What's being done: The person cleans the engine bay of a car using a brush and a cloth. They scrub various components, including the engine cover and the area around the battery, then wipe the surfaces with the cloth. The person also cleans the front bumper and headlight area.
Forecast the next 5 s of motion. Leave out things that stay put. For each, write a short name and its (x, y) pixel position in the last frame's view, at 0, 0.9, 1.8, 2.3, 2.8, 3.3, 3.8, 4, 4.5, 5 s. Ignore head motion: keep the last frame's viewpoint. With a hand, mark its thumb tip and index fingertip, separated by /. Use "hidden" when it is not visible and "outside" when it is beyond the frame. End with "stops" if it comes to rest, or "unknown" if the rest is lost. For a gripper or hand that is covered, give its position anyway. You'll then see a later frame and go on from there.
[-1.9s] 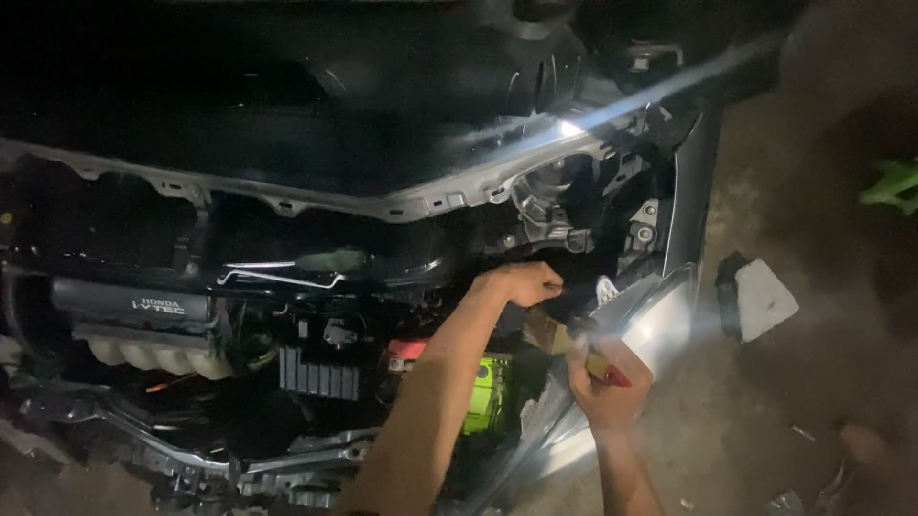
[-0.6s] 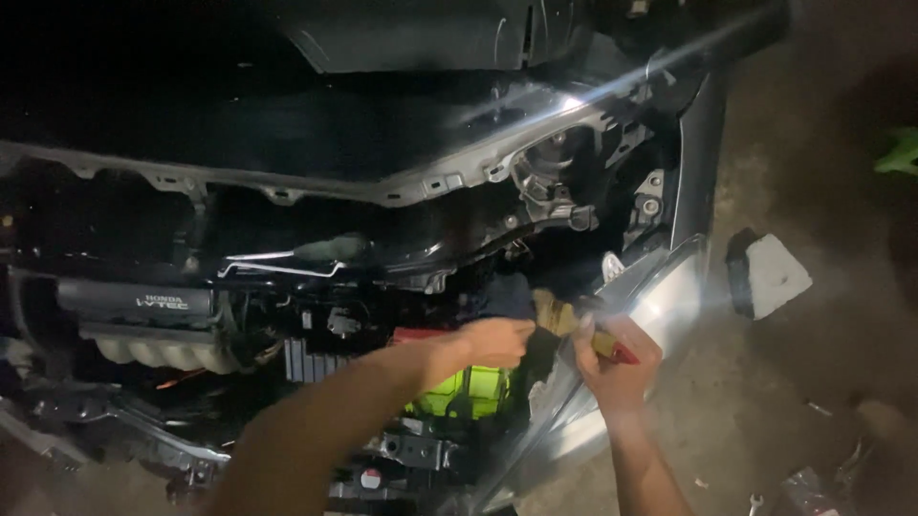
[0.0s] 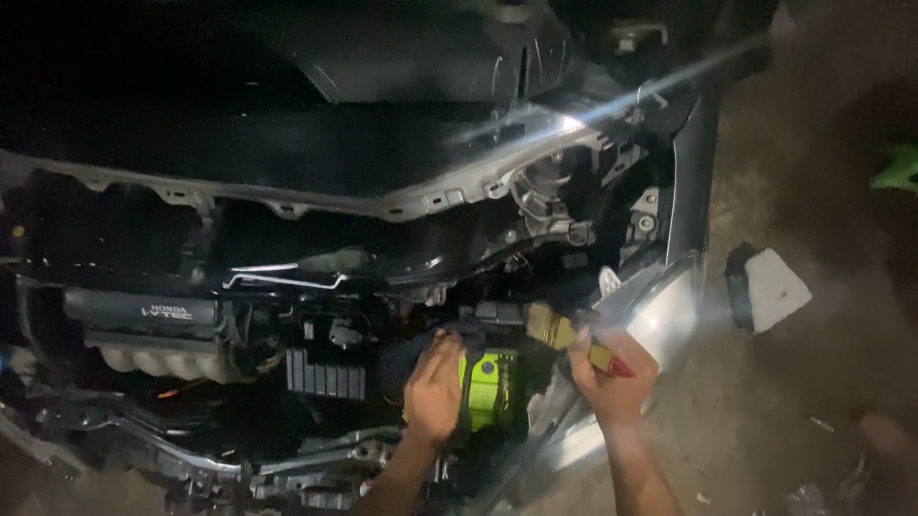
yellow paintbrush with red handle tip: (575, 340) (575, 342) (587, 377) (590, 367) (479, 399) (475, 433) (423, 426) (420, 417) (422, 416) (403, 394)
dark blue cloth: (438, 348) (481, 313) (530, 302) (501, 318) (403, 401) (397, 417) (355, 428) (360, 430) (354, 437) (364, 434)
left hand: (462, 362)/(458, 344) (477, 350)/(474, 323) (531, 332)/(554, 310) (495, 361)/(513, 331) (409, 479)/(429, 432) (393, 488)/(416, 447) (345, 470)/(341, 440) (354, 473)/(346, 447) (351, 483)/(342, 454) (360, 479)/(353, 455)
right hand: (585, 331)/(589, 339) (584, 339)/(586, 347) (593, 351)/(597, 369) (601, 343)/(599, 365) (477, 417)/(481, 418) (472, 439)/(478, 450) (417, 455)/(413, 448) (412, 445)/(413, 441) (418, 430)/(411, 413) (395, 404)/(393, 394)

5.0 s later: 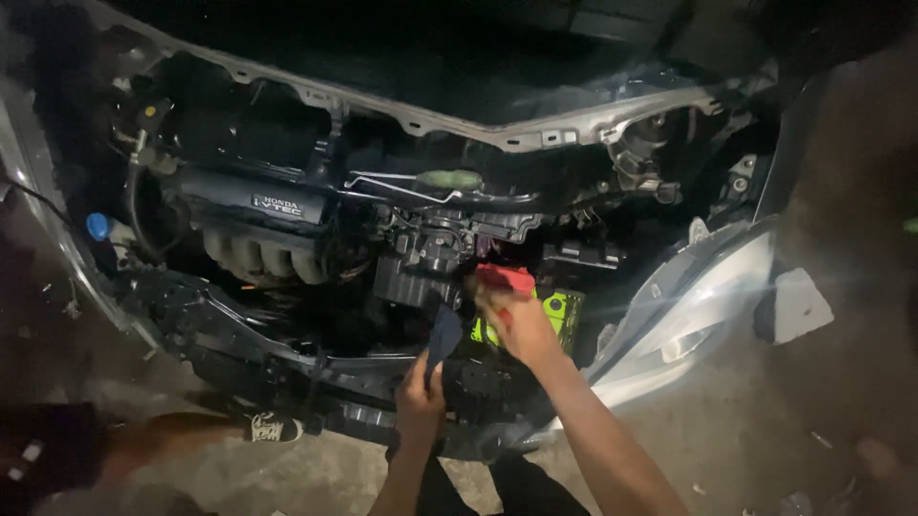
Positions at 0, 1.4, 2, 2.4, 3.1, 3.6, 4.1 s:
yellow paintbrush with red handle tip: (492, 302) (558, 336) (607, 324) (599, 324) (603, 341) (619, 351) (535, 388)
dark blue cloth: (445, 337) (498, 286) (500, 325) (489, 329) (488, 342) (501, 331) (413, 373)
left hand: (439, 372)/(431, 354) (488, 314)/(482, 290) (530, 344)/(547, 318) (538, 352)/(543, 342) (519, 378)/(531, 361) (513, 366)/(520, 333) (403, 417)/(416, 385)
right hand: (485, 308)/(482, 302) (548, 342)/(553, 337) (609, 322)/(610, 325) (605, 321)/(606, 328) (609, 333)/(611, 337) (629, 344)/(623, 348) (534, 400)/(532, 385)

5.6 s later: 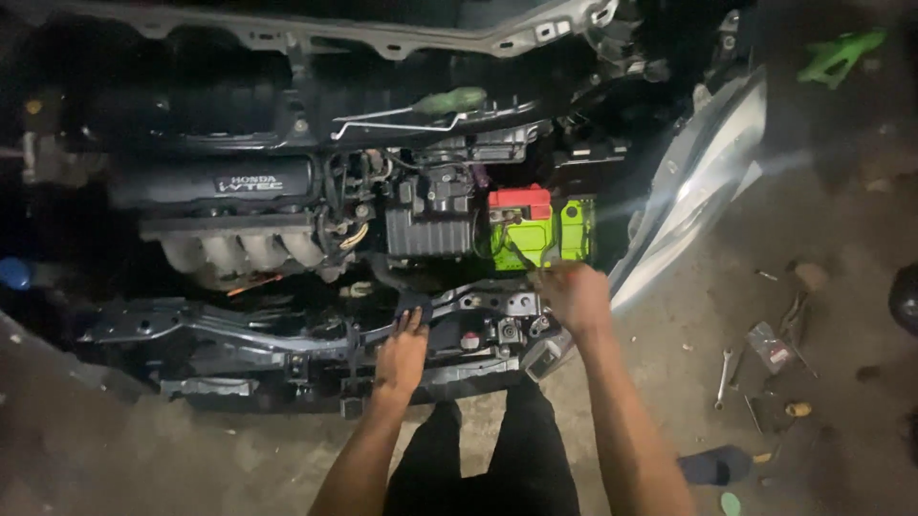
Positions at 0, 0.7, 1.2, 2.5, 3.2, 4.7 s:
yellow paintbrush with red handle tip: (542, 284) (566, 355) (553, 351) (593, 376) (590, 387) (557, 381)
dark blue cloth: (412, 311) (412, 313) (413, 307) (521, 289) (538, 301) (462, 320)
left hand: (421, 349)/(425, 328) (419, 349)/(422, 326) (422, 342)/(426, 321) (518, 322)/(512, 301) (537, 335)/(564, 310) (465, 312)/(449, 294)
right hand: (544, 281)/(543, 281) (566, 355)/(577, 380) (555, 351)/(560, 358) (601, 374)/(595, 371) (597, 384)/(590, 382) (566, 371)/(567, 368)

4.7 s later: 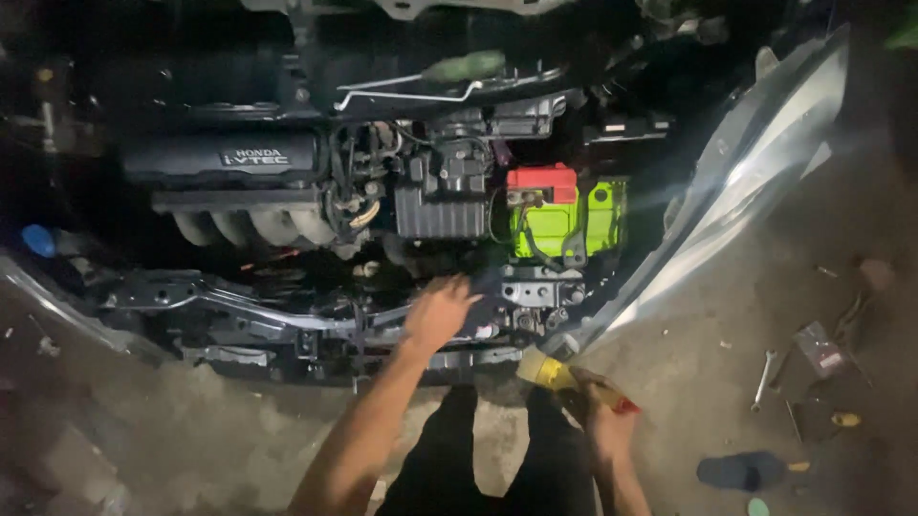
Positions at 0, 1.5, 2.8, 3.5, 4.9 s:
yellow paintbrush with red handle tip: (571, 381) (468, 335) (448, 315) (418, 315) (433, 440)
dark blue cloth: (475, 308) (406, 290) (334, 268) (346, 301) (438, 315)
left hand: (478, 301)/(462, 280) (397, 322)/(404, 305) (312, 298)/(313, 274) (328, 314)/(337, 298) (410, 326)/(446, 309)
right hand: (581, 372)/(583, 368) (440, 383)/(437, 367) (444, 320)/(459, 312) (411, 319)/(417, 311) (440, 433)/(432, 430)

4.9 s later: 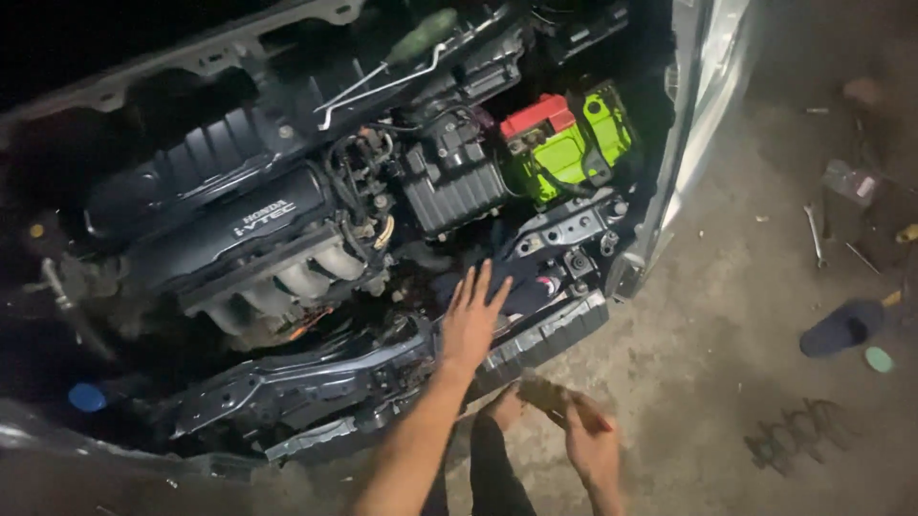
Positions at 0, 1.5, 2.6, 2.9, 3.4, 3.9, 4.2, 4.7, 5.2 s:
yellow paintbrush with red handle tip: (561, 404) (593, 393) (407, 378) (390, 381) (390, 381) (404, 403) (379, 391) (351, 412) (322, 426)
dark blue cloth: (502, 288) (498, 273) (325, 369) (319, 375) (296, 375) (307, 374) (313, 372) (299, 374) (302, 372)
left hand: (480, 312)/(507, 278) (502, 285)/(507, 245) (294, 399)/(316, 354) (291, 388)/(308, 356) (282, 384)/(286, 356) (269, 386)/(299, 359) (291, 378)/(301, 353) (285, 376)/(285, 347) (262, 390)/(295, 358)
right hand: (565, 393)/(554, 397) (592, 378)/(581, 380) (397, 396)/(407, 374) (376, 430)/(387, 383) (384, 392)/(396, 383) (399, 409)/(411, 394) (383, 401)/(397, 390) (344, 417)/(340, 424) (318, 426)/(321, 408)

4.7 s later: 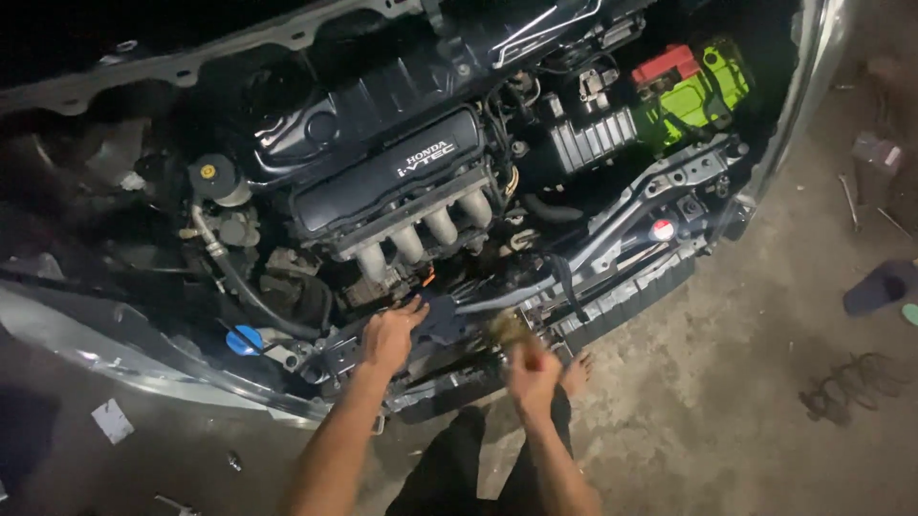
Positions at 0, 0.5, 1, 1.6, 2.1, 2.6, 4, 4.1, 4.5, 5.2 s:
yellow paintbrush with red handle tip: (515, 341) (493, 353) (463, 358) (442, 345) (441, 326) (409, 294) (551, 379) (561, 385) (586, 396) (473, 367)
dark blue cloth: (436, 320) (434, 320) (429, 320) (388, 330) (385, 324) (364, 311) (464, 317) (446, 323) (469, 312) (367, 349)
left hand: (424, 322)/(420, 295) (398, 338)/(426, 307) (398, 325)/(424, 301) (355, 342)/(367, 316) (361, 336)/(362, 310) (352, 336)/(346, 319) (441, 320)/(479, 296) (403, 332)/(449, 301) (464, 327)/(480, 293) (345, 388)/(347, 349)
right hand: (508, 346)/(505, 353) (494, 351)/(486, 339) (459, 359)/(453, 341) (436, 367)/(435, 364) (448, 329)/(448, 325) (407, 292)/(414, 292) (552, 372)/(554, 366) (564, 374)/(562, 374) (592, 383)/(588, 381) (483, 381)/(470, 356)

